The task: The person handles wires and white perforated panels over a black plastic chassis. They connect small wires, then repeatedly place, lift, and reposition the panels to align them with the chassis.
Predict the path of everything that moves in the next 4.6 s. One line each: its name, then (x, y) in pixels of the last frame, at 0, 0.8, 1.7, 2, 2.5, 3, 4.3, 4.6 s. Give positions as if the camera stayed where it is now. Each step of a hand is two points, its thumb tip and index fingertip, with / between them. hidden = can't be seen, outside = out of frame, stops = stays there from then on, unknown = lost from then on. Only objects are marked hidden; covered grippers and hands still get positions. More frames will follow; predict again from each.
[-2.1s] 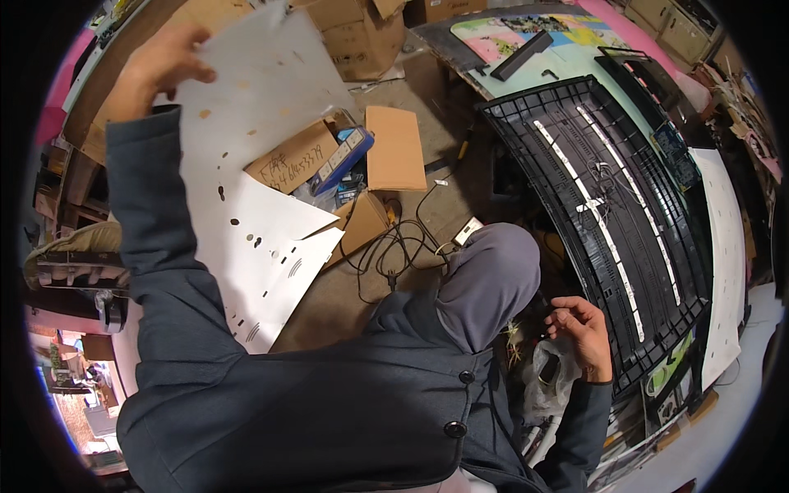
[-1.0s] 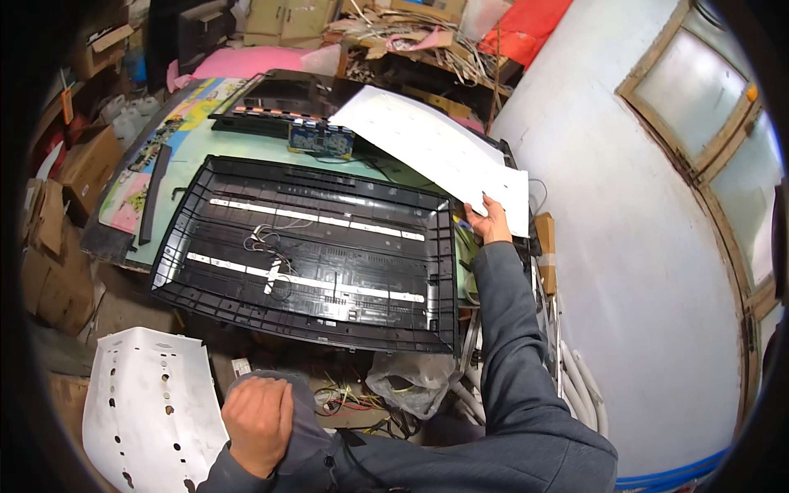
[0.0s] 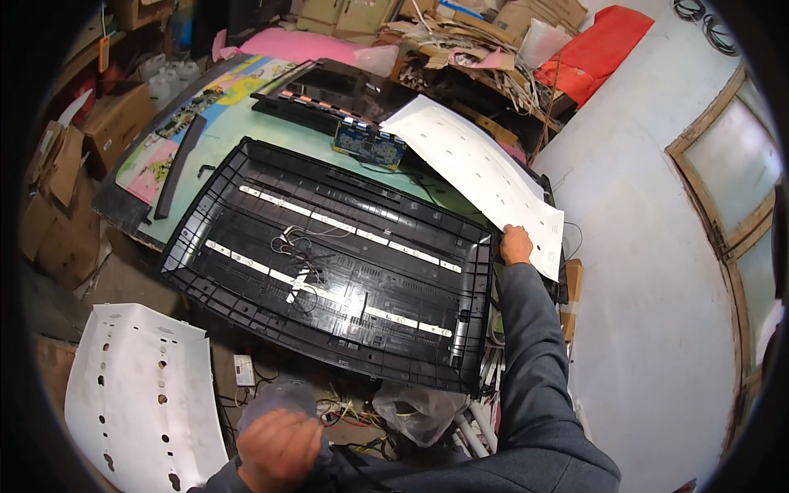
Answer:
white perforated reflector sheet with folded edges: (481, 173) (433, 65) (311, 279) (316, 275) (313, 269) (332, 256) stops
left hand: (316, 433)/(312, 427) (301, 412)/(300, 397) (121, 265)/(138, 264) (150, 263)/(156, 264) (158, 254)/(160, 245) (170, 223)/(171, 214) (187, 227)/(188, 215) (185, 230)/(187, 217)
right hand: (505, 238)/(508, 233) (548, 178)/(544, 182) (465, 332)/(484, 310) (483, 319)/(499, 307) (475, 317)/(483, 319) (506, 324)/(507, 324) (477, 326)/(490, 312) (478, 326)/(490, 312)

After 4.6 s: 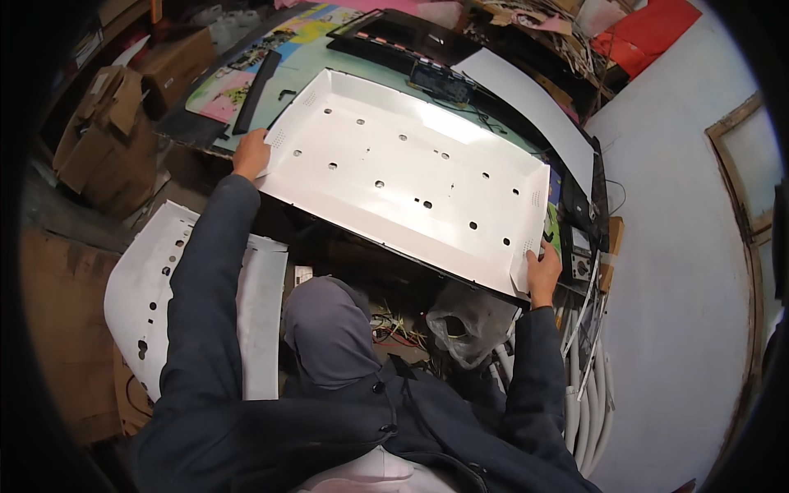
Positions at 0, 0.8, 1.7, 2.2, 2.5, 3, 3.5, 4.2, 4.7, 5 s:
left hand: (264, 145)/(265, 135) (266, 140)/(271, 132) (268, 136)/(269, 135) (338, 194)/(341, 171) (339, 199)/(342, 176) (349, 197)/(353, 170) (321, 226)/(328, 192) (289, 204)/(290, 200) (283, 206)/(293, 198) (286, 211)/(299, 197)
right hand: (530, 253)/(541, 243) (533, 255)/(545, 241) (527, 259)/(536, 250) (530, 260)/(537, 250) (527, 260)/(536, 250) (530, 262)/(537, 254) (528, 263)/(535, 253) (532, 273)/(536, 268) stops

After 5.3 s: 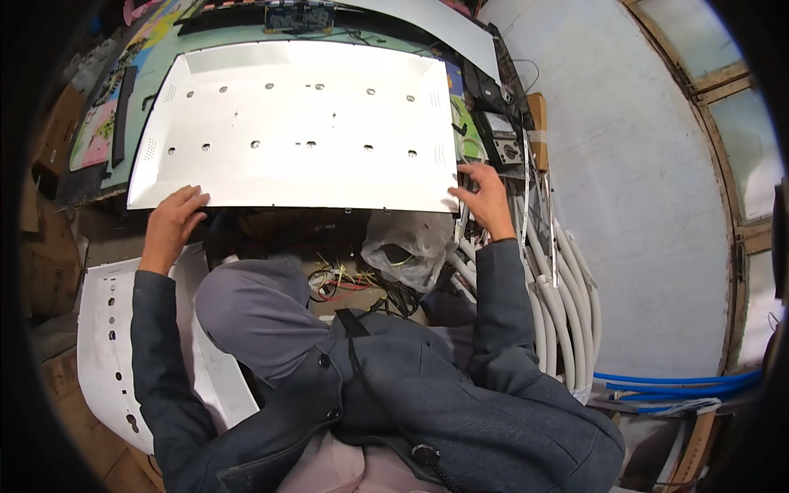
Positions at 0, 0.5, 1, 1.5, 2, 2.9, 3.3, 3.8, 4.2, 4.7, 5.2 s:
left hand: (197, 218)/(203, 195) (203, 213)/(216, 188) (227, 202)/(243, 184) (249, 202)/(270, 168) (254, 204)/(273, 160) (300, 254)/(315, 200) (349, 293)/(359, 257) (357, 292)/(371, 261) (356, 293)/(367, 263) (351, 300)/(362, 268) (352, 300)/(359, 271)
right hand: (453, 189)/(462, 169) (422, 183)/(422, 162) (377, 176)/(373, 154) (337, 169)/(333, 144) (297, 169)/(287, 147) (365, 140)/(366, 115) (353, 126)/(356, 105) (357, 124)/(358, 102) (439, 121)/(455, 103) (441, 132)/(456, 112) (445, 129)/(458, 114)

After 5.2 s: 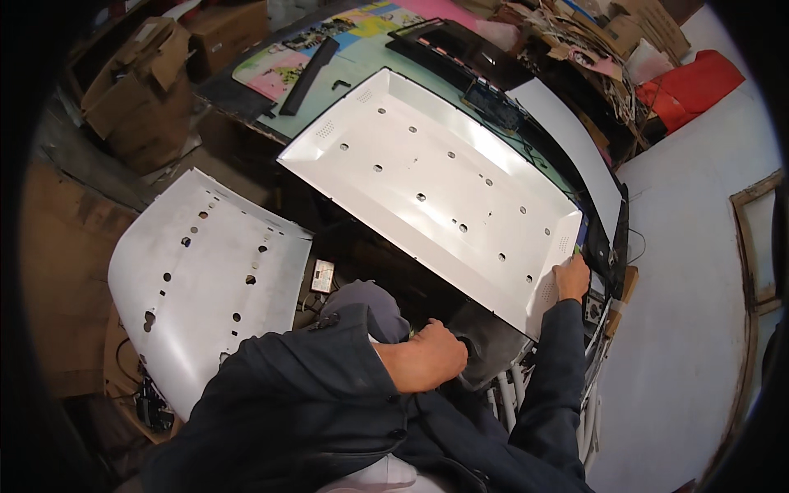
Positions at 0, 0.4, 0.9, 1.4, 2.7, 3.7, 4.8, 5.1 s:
white perforated reflector sheet with folded edges: (449, 189) (447, 187) (450, 188) (532, 192) (553, 106) (554, 109) (442, 175) (443, 178)
left hand: (428, 366)/(448, 348) (433, 363)/(444, 352) (427, 355)/(440, 340) (478, 197)/(520, 152) outside (443, 65)/(451, 66) (378, 191)/(377, 187) (374, 195)/(375, 189)
right hand: (557, 268)/(571, 260) (560, 265)/(577, 258) (569, 251)/(572, 257) (649, 231)/(652, 227) (546, 238)/(554, 226) (670, 149)/(673, 147) (568, 192)/(571, 182) (559, 224)/(571, 206)

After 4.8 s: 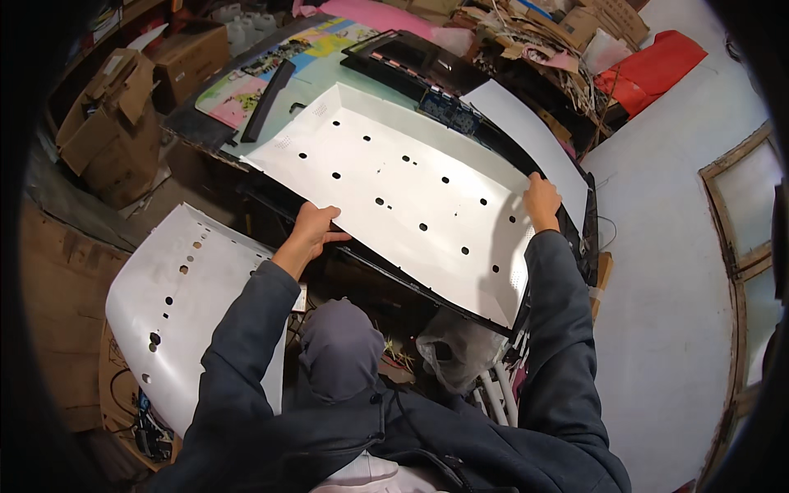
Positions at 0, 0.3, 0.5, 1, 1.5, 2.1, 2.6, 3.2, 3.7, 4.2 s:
white perforated reflector sheet with folded edges: (401, 187) (403, 189) (403, 194) (406, 194) (404, 198) (407, 197) (411, 199) (418, 201) stops
left hand: (339, 210)/(339, 205) (336, 213)/(337, 208) (331, 220)/(332, 211) (334, 220)/(335, 212) (310, 204)/(310, 218) (287, 184)/(286, 184) (279, 185)/(282, 182) (277, 184)/(275, 187) stops
right hand: (529, 189)/(532, 179) (524, 222)/(535, 203) (474, 290)/(480, 253) (481, 307)/(474, 291) (483, 305)/(480, 291) (481, 311)/(478, 294) (493, 311)/(494, 304) (491, 314)/(491, 307) stops

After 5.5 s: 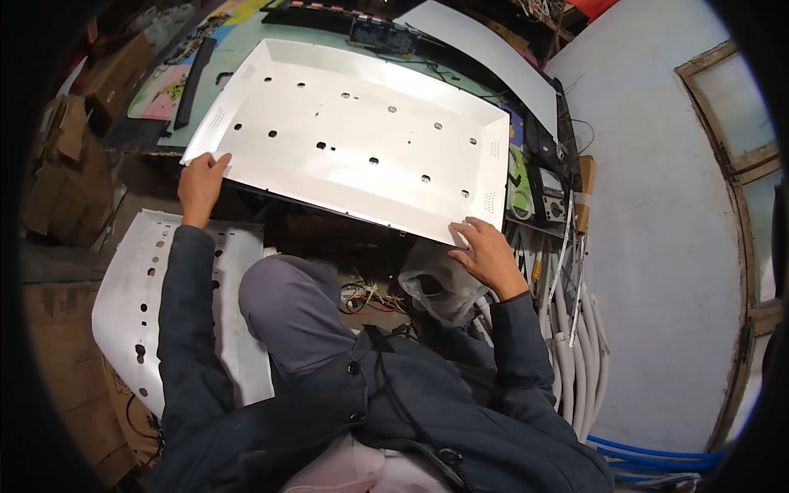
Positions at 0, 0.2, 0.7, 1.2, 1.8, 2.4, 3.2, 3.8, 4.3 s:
left hand: (230, 157)/(215, 170) (266, 182)/(255, 155) (297, 212)/(304, 180) (305, 209)/(316, 171) (313, 210)/(327, 167) (316, 214)/(328, 161) (318, 213)/(329, 165) (244, 179)/(209, 163) (210, 168)/(210, 171)
right hand: (454, 252)/(457, 225) (446, 251)/(449, 224) (403, 203)/(406, 185) (373, 174)/(373, 165) (377, 173)/(377, 165) (380, 176)/(378, 161) (350, 166)/(341, 155) stops

